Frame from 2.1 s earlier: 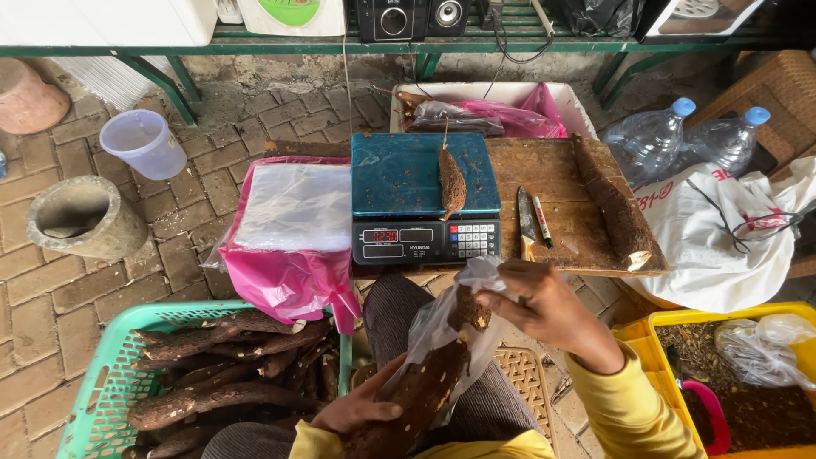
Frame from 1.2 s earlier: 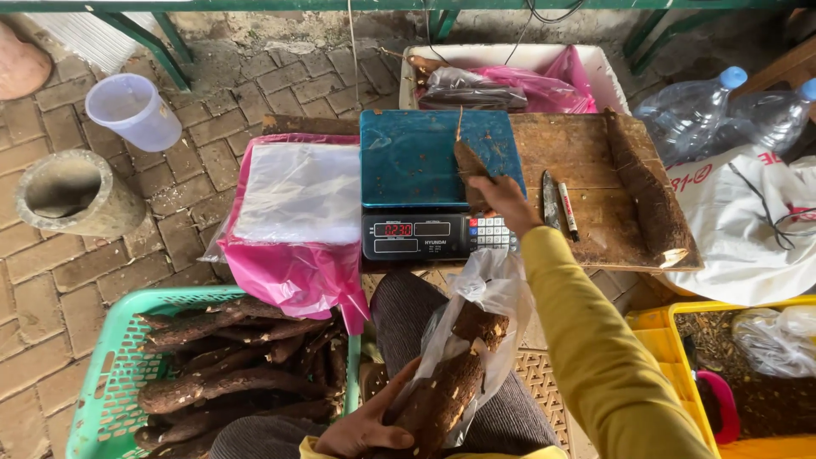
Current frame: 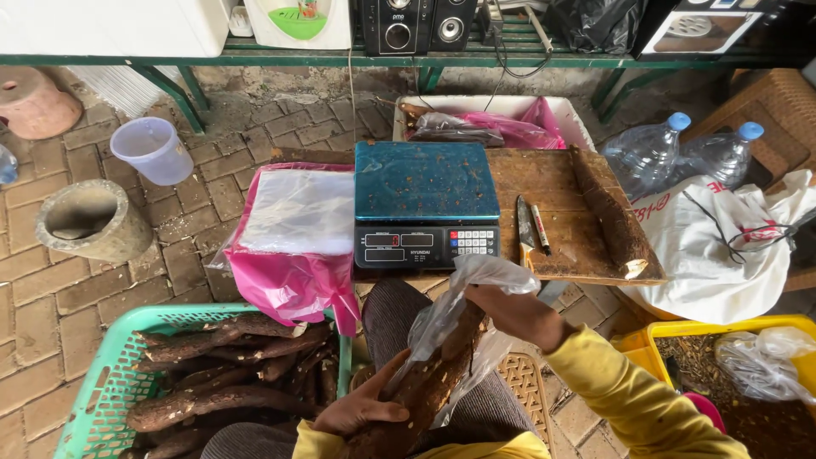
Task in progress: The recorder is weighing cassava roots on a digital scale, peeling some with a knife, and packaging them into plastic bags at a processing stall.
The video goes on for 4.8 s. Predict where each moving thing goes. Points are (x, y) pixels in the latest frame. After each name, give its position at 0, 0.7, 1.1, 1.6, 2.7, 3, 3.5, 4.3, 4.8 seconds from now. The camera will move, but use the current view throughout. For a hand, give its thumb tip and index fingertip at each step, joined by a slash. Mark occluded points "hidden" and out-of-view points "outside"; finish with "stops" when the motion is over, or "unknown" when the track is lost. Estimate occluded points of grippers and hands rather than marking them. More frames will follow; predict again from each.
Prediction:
large thick cassava root: (427, 385) (435, 368) (431, 375) (423, 392) (361, 373) (294, 369) (353, 400) (385, 378) (402, 369)
clear plastic bag: (462, 319) (456, 314) (454, 316) (455, 333) (430, 315) (387, 307) (420, 311) (427, 316) (438, 309)
left hand: (404, 410)/(407, 352) (406, 406)/(401, 348) (408, 406)/(402, 348) (412, 402)/(412, 349) (326, 385)/(341, 374) (258, 370)/(285, 355) (314, 427)/(339, 407) (373, 394)/(377, 372) (358, 397)/(361, 382)
right hand: (479, 295)/(460, 287) (478, 317)/(478, 278) (469, 265)/(472, 240) (466, 280)/(469, 282) (488, 329)/(480, 321) (451, 319)/(445, 314) (396, 376)/(384, 367) (370, 389)/(365, 390) (397, 385)/(393, 354)

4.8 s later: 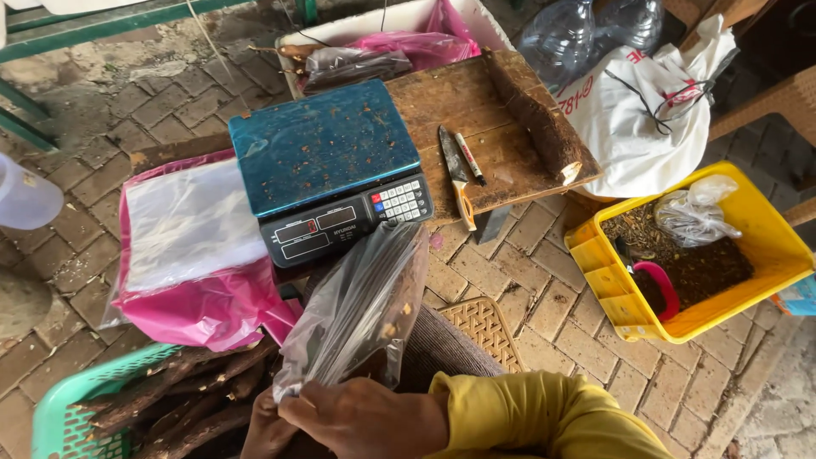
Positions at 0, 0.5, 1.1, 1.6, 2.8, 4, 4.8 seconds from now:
large thick cassava root: (347, 370) (338, 400) (331, 396) hidden (264, 395) (276, 393) (269, 392)
clear plastic bag: (360, 306) (359, 319) (358, 309) hidden (359, 291) stops
white marker pen: (469, 157) (465, 153) (424, 168) (336, 228) (342, 241) (333, 246) (331, 246)
left hand: (305, 417)/(305, 399) (289, 421)/(292, 408) (293, 452)/(297, 431) unknown
right hand: (307, 439)/(296, 403) (468, 176)/(470, 165) (403, 206)/(397, 201) (326, 258)/(330, 254) (338, 271)/(340, 268) (327, 258)/(341, 262) (331, 259)/(327, 249)

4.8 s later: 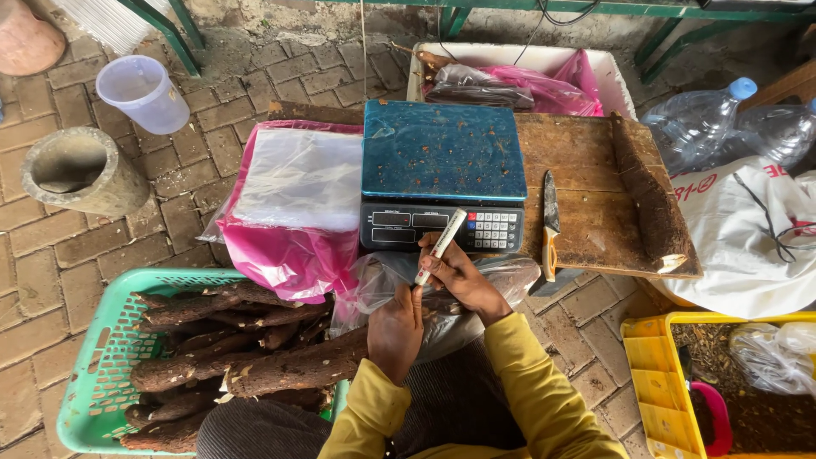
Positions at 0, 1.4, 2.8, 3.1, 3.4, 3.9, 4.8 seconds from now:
white marker pen: (441, 245) (433, 247) (509, 262) (477, 284) (467, 276) (492, 264) (510, 247)
left hand: (421, 289)/(411, 300) (409, 290)/(406, 301) (423, 293)/(411, 303) (423, 294)/(410, 291) (426, 295)/(411, 294) (437, 302)/(429, 275) (435, 296)/(426, 273)
right hand: (424, 256)/(419, 246) (417, 262)/(411, 238) (478, 278)/(472, 274) (452, 278)/(449, 260) (439, 268)/(439, 259) (466, 264)/(461, 253) (478, 258)/(469, 254)

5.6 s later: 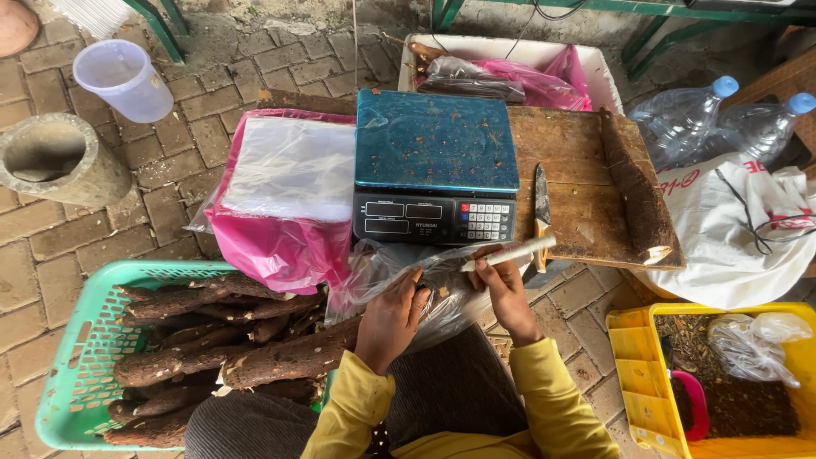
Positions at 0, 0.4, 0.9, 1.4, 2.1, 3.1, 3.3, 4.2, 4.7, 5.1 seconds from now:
right hand: (479, 264)/(472, 263) (469, 275)/(463, 269) (471, 271)/(465, 268) (472, 267)/(465, 267) (480, 269)/(471, 268) (470, 281)/(470, 276) (472, 275)/(471, 268) (482, 268)/(480, 263) stops

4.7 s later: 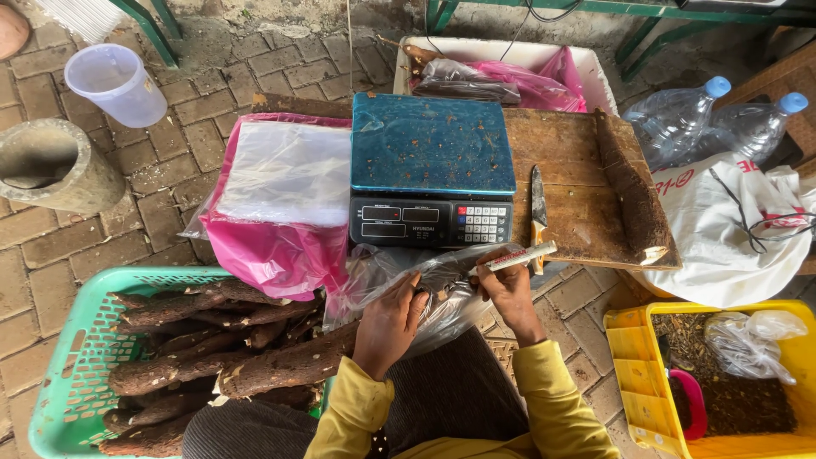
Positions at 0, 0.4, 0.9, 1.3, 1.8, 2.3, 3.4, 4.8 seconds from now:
large thick cassava root: (329, 351) (328, 350) (329, 350) (330, 351) (330, 351) (332, 350) (322, 363) (349, 347)
white marker pen: (514, 259) (517, 259) (514, 263) (485, 271) (477, 278) (478, 284) (541, 207) (561, 233)
left hand: (425, 292)/(417, 274) (424, 291)/(416, 272) (430, 298)/(418, 278) (432, 302)/(418, 290) (430, 298)/(415, 292) (430, 299)/(416, 291) (430, 316)/(410, 278) (303, 348)/(320, 347)
right hand: (480, 269)/(478, 263) (481, 272)/(480, 269) (478, 275)/(474, 274) (454, 284)/(450, 280) (443, 299)/(440, 286) (435, 295)/(441, 294) (539, 232)/(547, 232) (360, 285)/(371, 289)

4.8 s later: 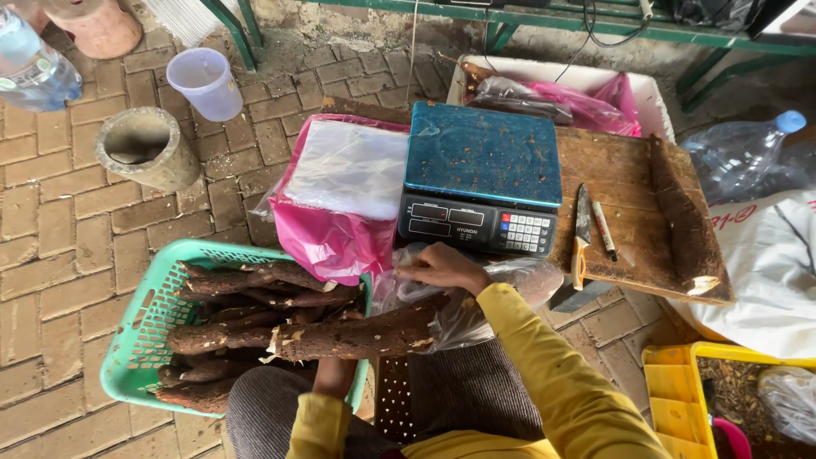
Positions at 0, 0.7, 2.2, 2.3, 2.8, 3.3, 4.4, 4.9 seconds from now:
large thick cassava root: (389, 331) (391, 327) (408, 377) (402, 391) (394, 378) (389, 375) (390, 366) (389, 373)
clear plastic bag: (465, 300) (463, 276) (466, 294) (478, 296) (480, 289) stops
left hand: (347, 328)/(363, 329) (361, 288)/(378, 291) (434, 329)/(432, 325) (454, 338)/(449, 332) (423, 326)/(437, 298) (415, 310)/(432, 313) (424, 308)/(431, 314) (425, 324)/(434, 312)
right hand: (404, 274)/(413, 280) (431, 257)/(423, 264) (456, 330)/(446, 273) (434, 358)/(426, 308) (431, 308)/(415, 303) (416, 338)/(412, 289) (427, 317)/(415, 303) (431, 310)/(417, 302)

